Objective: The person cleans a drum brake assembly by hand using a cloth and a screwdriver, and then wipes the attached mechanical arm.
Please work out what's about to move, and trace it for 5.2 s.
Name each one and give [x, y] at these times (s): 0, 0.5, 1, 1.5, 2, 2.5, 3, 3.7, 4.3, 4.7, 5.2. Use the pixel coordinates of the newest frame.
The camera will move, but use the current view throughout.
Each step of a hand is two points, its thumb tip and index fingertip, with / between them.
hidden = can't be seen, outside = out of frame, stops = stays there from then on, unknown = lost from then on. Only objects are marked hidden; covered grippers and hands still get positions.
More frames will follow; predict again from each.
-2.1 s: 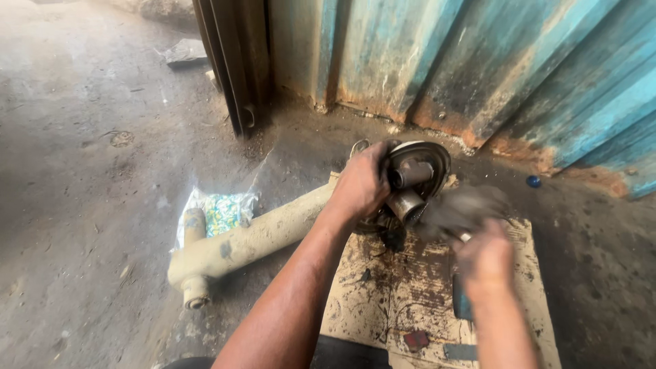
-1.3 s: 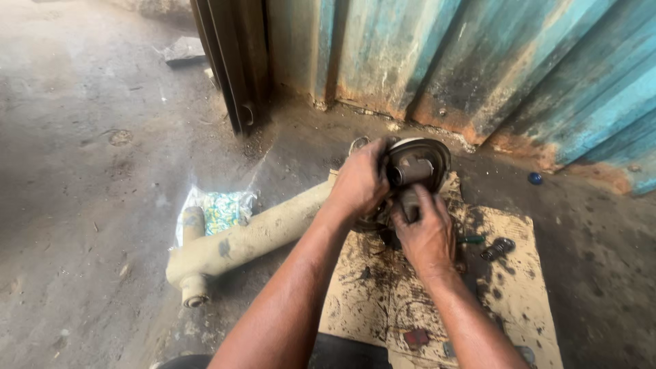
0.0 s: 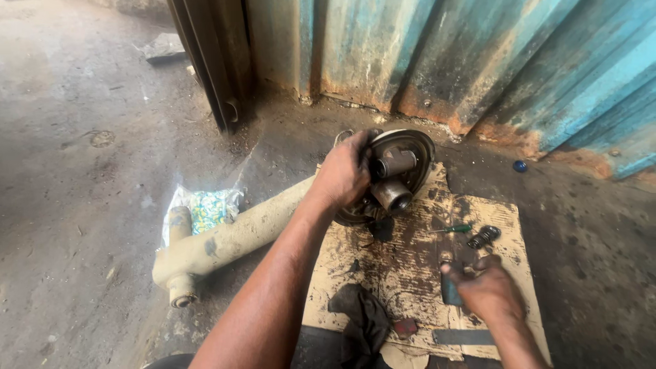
left hand: [366, 156]/[374, 135] [363, 157]/[374, 135] [366, 158]/[374, 135] [363, 164]/[374, 131] [367, 163]/[373, 137] [362, 164]/[368, 132] [363, 167]/[365, 135] [363, 151]/[378, 126] [362, 170]/[373, 146] [366, 154]/[376, 135] [371, 161]/[381, 142]
right hand: [445, 271]/[484, 265] [447, 223]/[459, 230] [402, 204]/[405, 187] [390, 215]/[392, 188] [382, 206]/[393, 183] [388, 207]/[408, 188] [377, 226]/[402, 189] [374, 220]/[395, 181] [365, 241]/[384, 198] [362, 254]/[392, 215] [396, 217]/[395, 208]

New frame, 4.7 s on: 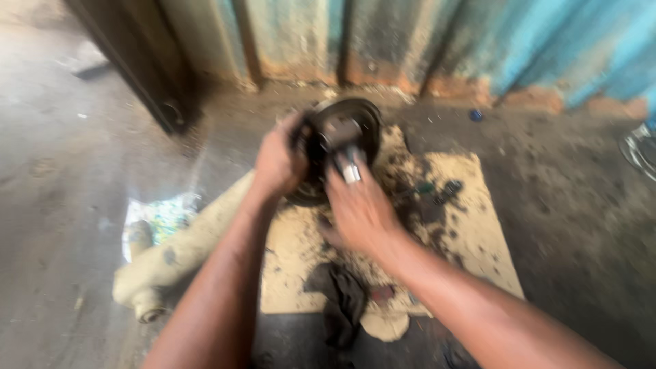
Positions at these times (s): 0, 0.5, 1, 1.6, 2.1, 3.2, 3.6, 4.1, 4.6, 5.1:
drum brake assembly with beige arm: [236, 203] [237, 208] [249, 204] [254, 204] [249, 205] [250, 201] [248, 200] [241, 200] [242, 199] [252, 203]
blue-gray sandpaper piece: hidden hidden [347, 166] [359, 158] [352, 166] hidden hidden [360, 157] [351, 167] [350, 184]
right hand: [321, 228]/[345, 184] [349, 185]/[349, 178] [338, 170]/[340, 159] [341, 160]/[352, 158] [338, 176]/[353, 166] [357, 149]/[355, 153] [357, 155]/[355, 158] [335, 160]/[348, 163] [337, 176]/[355, 162] [361, 150]/[360, 156]

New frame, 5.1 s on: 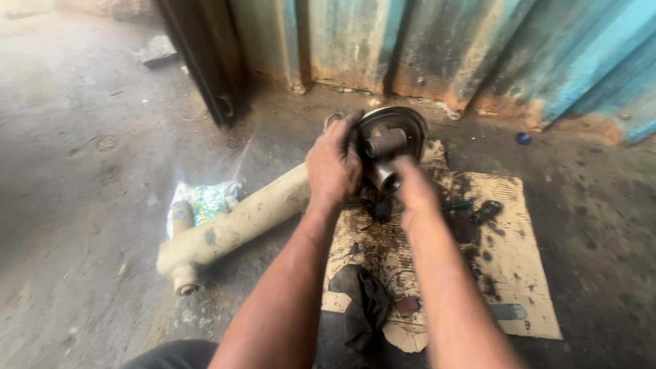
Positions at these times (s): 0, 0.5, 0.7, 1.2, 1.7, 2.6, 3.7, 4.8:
blue-gray sandpaper piece: [382, 188] [379, 203] [386, 170] hidden hidden hidden hidden [389, 170]
right hand: [396, 156]/[394, 162] [392, 150]/[386, 159] [374, 178]/[389, 168] [383, 153]/[389, 160] [390, 157]/[382, 167] [375, 157]/[382, 163] [396, 154]/[389, 165] [372, 169]/[380, 166]

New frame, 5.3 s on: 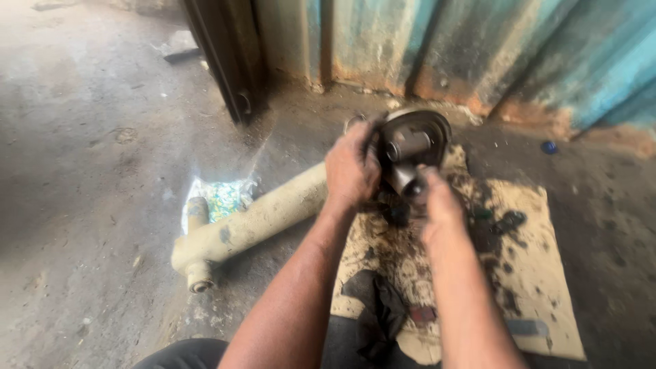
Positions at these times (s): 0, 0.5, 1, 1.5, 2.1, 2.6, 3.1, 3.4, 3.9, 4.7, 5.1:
drum brake assembly with beige arm: [303, 197] [294, 193] [295, 197] [296, 189] [301, 188] [297, 192] [295, 192] [289, 191] [285, 194] [281, 193] [279, 191]
blue-gray sandpaper piece: hidden hidden hidden [400, 170] [446, 226] [483, 271] [497, 314] [438, 317] stops
flat metal scraper blade: [523, 328] [523, 328] [523, 328] [523, 328] [523, 328] [523, 328] [506, 271] [498, 244] [403, 154] [406, 137] [392, 139]
left hand: [368, 137]/[379, 112] [364, 134]/[377, 110] [366, 135]/[375, 114] [367, 137]/[378, 110] [368, 130]/[376, 107] [369, 127]/[377, 108] [368, 131]/[376, 108] [366, 142]/[365, 126] [338, 128]/[360, 129] [336, 129]/[354, 137] [337, 130]/[350, 143]
right hand: [424, 167]/[416, 171] [419, 164]/[412, 174] [401, 172]/[410, 174] [384, 182]/[397, 165] [424, 159]/[410, 166] [472, 291]/[480, 275] [474, 309]/[473, 299] [518, 242]/[516, 226] [455, 157]/[434, 157] [453, 149]/[436, 151] [433, 153]/[421, 146]

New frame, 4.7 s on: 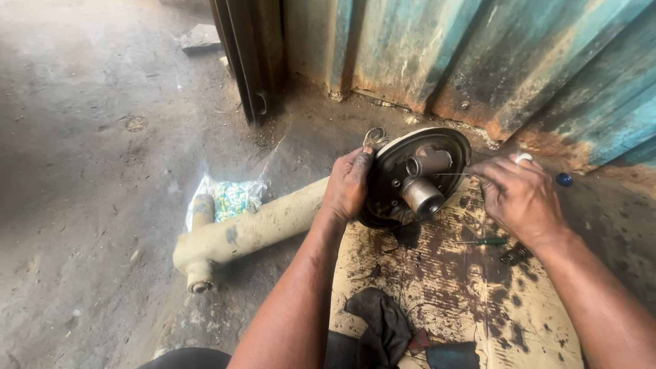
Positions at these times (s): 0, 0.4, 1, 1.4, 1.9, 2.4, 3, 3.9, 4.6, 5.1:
flat metal scraper blade: [456, 173] [439, 174] [424, 193] [433, 184] [429, 181] [425, 186] [419, 193] hidden hidden hidden
right hand: [484, 184]/[466, 183] [462, 185]/[450, 176] [465, 189]/[449, 177] [466, 192]/[452, 178] [456, 188]/[444, 174] [454, 191]/[444, 174] [455, 194]/[433, 180] [457, 201]/[441, 182] [458, 193]/[443, 180] [463, 197]/[446, 177]

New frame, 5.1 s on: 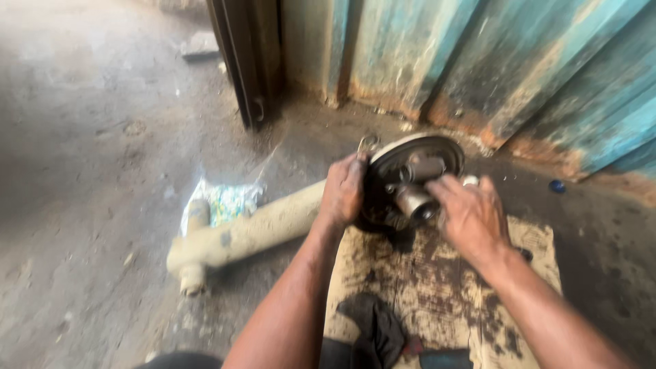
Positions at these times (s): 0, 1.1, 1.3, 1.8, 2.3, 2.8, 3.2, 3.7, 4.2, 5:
drum brake assembly with beige arm: [300, 211] [298, 207] [297, 206] [299, 207] [306, 206] [306, 187] [311, 131] [389, 105] [338, 132] [355, 132]
flat metal scraper blade: hidden [435, 188] [442, 193] [458, 207] [476, 222] [400, 217] [448, 207] [379, 229] [405, 202] [384, 220]
left hand: [356, 149]/[370, 154] [359, 151]/[374, 148] [357, 148]/[373, 146] [360, 151]/[375, 148] [297, 196]/[324, 211] [260, 180]/[266, 186] [320, 115]/[271, 98] [485, 111]/[399, 17] [391, 68]/outside [381, 85]/[355, 13]
right hand: [451, 196]/[434, 176] [474, 194]/[451, 185] [467, 183]/[419, 185] [444, 168]/[412, 179] [457, 227]/[465, 225] [408, 222]/[427, 192] [424, 206]/[451, 181] [372, 240]/[383, 217] [412, 231]/[401, 226] [417, 221]/[405, 214]

